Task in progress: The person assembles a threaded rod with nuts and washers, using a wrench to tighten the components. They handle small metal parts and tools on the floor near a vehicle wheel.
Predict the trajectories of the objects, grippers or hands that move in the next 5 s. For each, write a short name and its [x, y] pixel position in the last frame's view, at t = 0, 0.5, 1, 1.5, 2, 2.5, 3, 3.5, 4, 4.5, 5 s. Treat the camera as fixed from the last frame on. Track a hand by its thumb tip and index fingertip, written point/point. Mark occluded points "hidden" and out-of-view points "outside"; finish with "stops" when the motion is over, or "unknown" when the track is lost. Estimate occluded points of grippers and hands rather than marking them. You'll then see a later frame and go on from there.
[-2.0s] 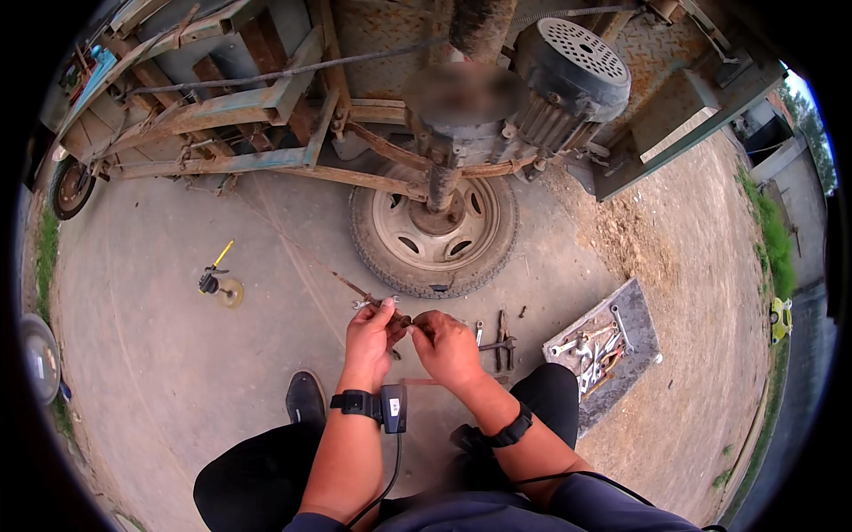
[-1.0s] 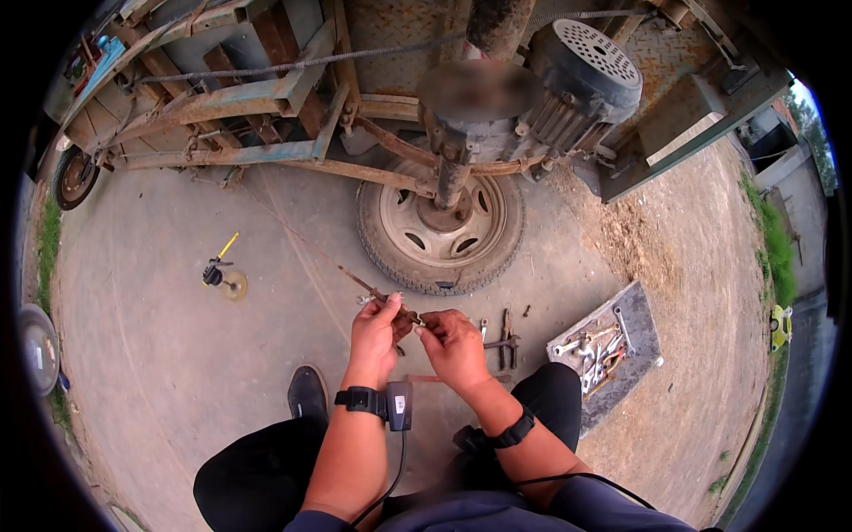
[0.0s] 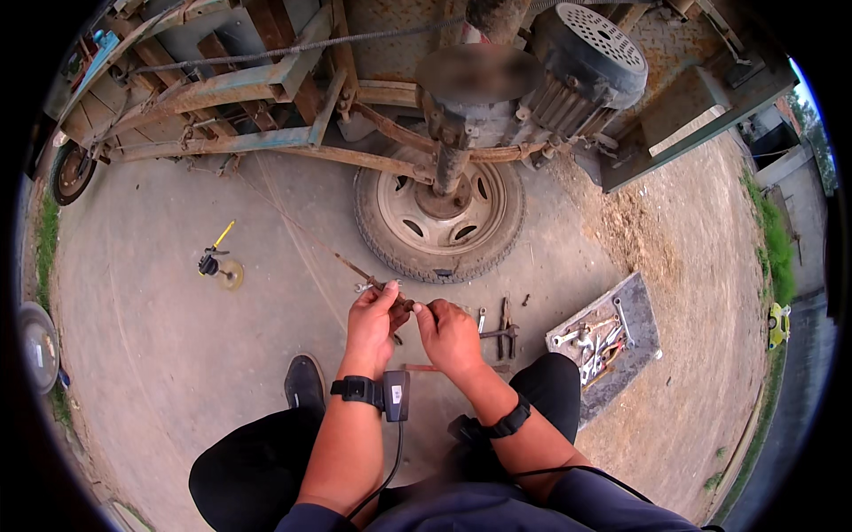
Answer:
right hand: [418, 307]/[430, 318] [419, 311]/[424, 303] [422, 305]/[429, 304] [428, 293]/[435, 307] [422, 297]/[435, 306] [419, 301]/[432, 303] [418, 299]/[433, 305] [415, 300]/[431, 305] stops

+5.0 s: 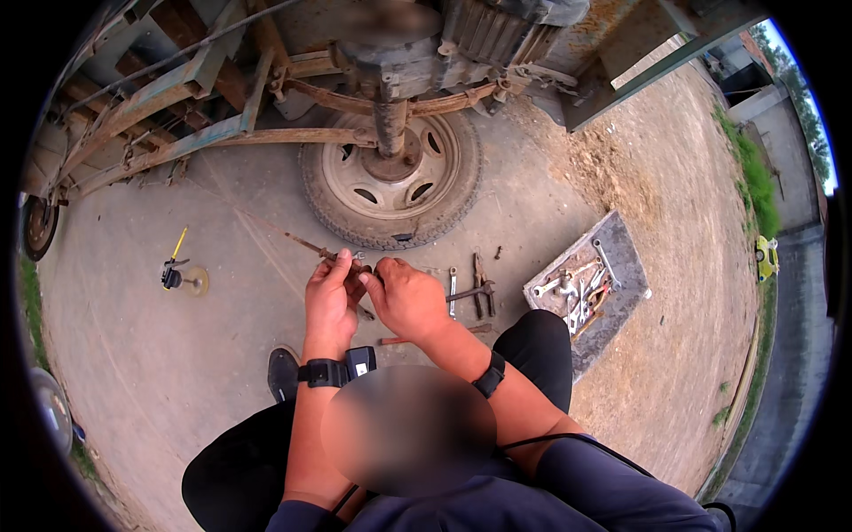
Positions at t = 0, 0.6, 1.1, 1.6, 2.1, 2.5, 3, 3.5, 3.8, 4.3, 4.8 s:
right hand: [365, 274]/[385, 279] [368, 273]/[384, 278] [368, 269]/[383, 282] [368, 270]/[385, 281] [363, 274]/[381, 284] [363, 273]/[381, 283] [363, 271]/[379, 283] [367, 264]/[366, 294] [362, 276]/[381, 284] [363, 273]/[376, 286] [365, 266]/[367, 289]

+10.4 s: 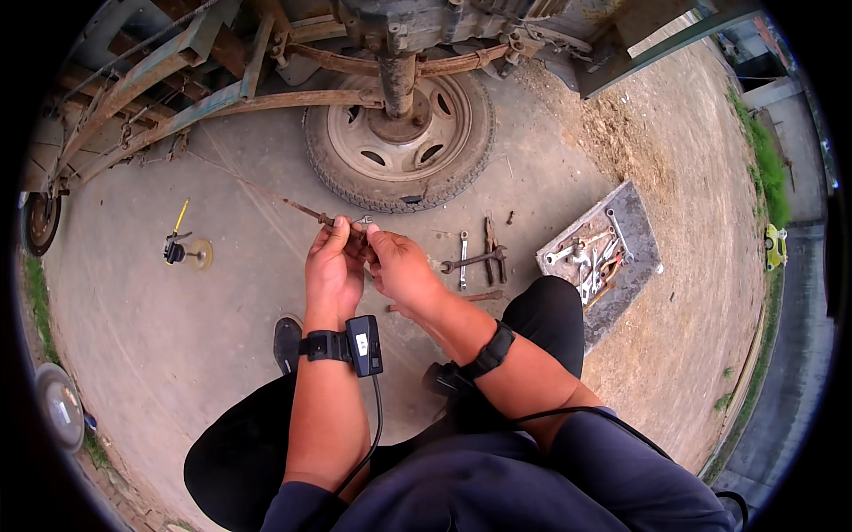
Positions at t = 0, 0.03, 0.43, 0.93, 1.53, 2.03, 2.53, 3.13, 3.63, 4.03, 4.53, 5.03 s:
rusty threaded rod with spring: [326, 219] [326, 220] [325, 221] [325, 221] [329, 221] [328, 220] [328, 219] [328, 218] [326, 215] [324, 214] [316, 219] [297, 232]
small silver nut: hidden hidden hidden hidden [375, 241] [372, 239] [372, 235] [372, 234] [369, 234] [364, 234] [357, 244] [331, 258]
dark double open-end wrench: [474, 259] [474, 259] [474, 259] [474, 259] [474, 259] [474, 259] [474, 259] [474, 259] [474, 259] [469, 260] [459, 272] [452, 251]
left hand: [340, 219]/[349, 223] [341, 219]/[350, 223] [337, 219]/[346, 223] [341, 217]/[347, 223] [343, 218]/[348, 223] [342, 217]/[345, 221] [342, 216]/[346, 222] [341, 216]/[348, 220] [337, 213]/[343, 215] [330, 212]/[338, 216] [328, 216]/[337, 219] [312, 228]/[305, 235]
right hand: [374, 228]/[368, 254] [374, 228]/[367, 254] [366, 240]/[383, 249] [369, 239]/[387, 247] [383, 221]/[383, 252] [374, 251]/[391, 244] [372, 235]/[385, 255] [368, 241]/[384, 246] [466, 207]/[461, 230] [480, 262]/[479, 255] [469, 264]/[470, 259] [437, 249]/[440, 238]

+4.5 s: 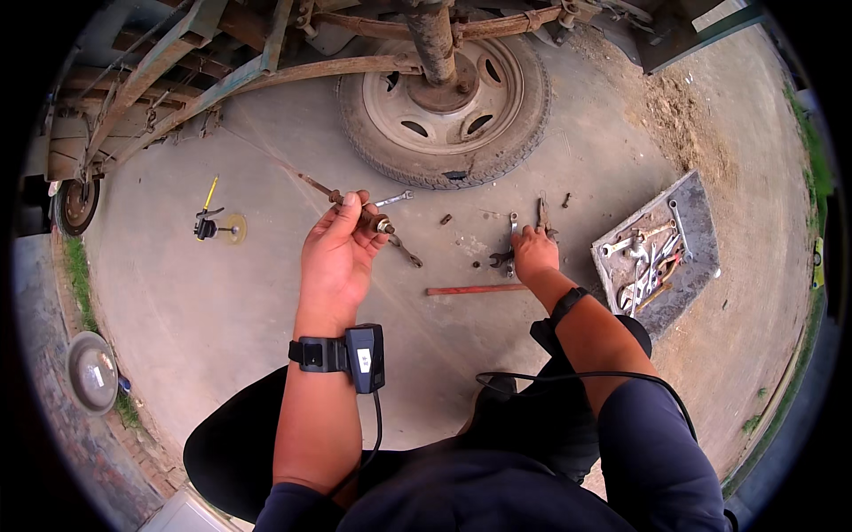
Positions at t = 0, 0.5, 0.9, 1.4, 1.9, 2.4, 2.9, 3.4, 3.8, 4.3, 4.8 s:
rusty threaded rod with spring: [338, 198] [317, 212] [351, 205] [368, 204] [380, 214] [386, 215] [390, 214] [392, 216] [393, 218] [389, 223] [382, 231]
small silver nut: [385, 226] [355, 241] [373, 210] [396, 217] [412, 229] [417, 231] [421, 231] [427, 235] [422, 234] [421, 243] [420, 252]
dark double open-end wrench: [506, 258] [505, 241] [478, 259] [368, 303] [364, 316] [347, 299] [372, 264] [362, 282] [335, 294] [288, 224] [391, 208]
left hand: [351, 195]/[363, 198] [333, 208]/[328, 215] [345, 193]/[350, 185] [368, 219]/[366, 199] [386, 224]/[382, 210] [390, 225]/[387, 212] [394, 224]/[391, 211] [397, 228]/[392, 215] [400, 230]/[395, 217] [395, 235]/[391, 224] [385, 246]/[384, 233]
right hand: [519, 249]/[520, 243] [483, 232]/[487, 219] [452, 216]/[451, 213] [436, 232]/[429, 253] [433, 273]/[431, 271] [406, 268]/[424, 257] [415, 264]/[436, 247] [409, 260]/[431, 245] [392, 277]/[418, 252] [374, 242]/[388, 231] [432, 212]/[435, 229]

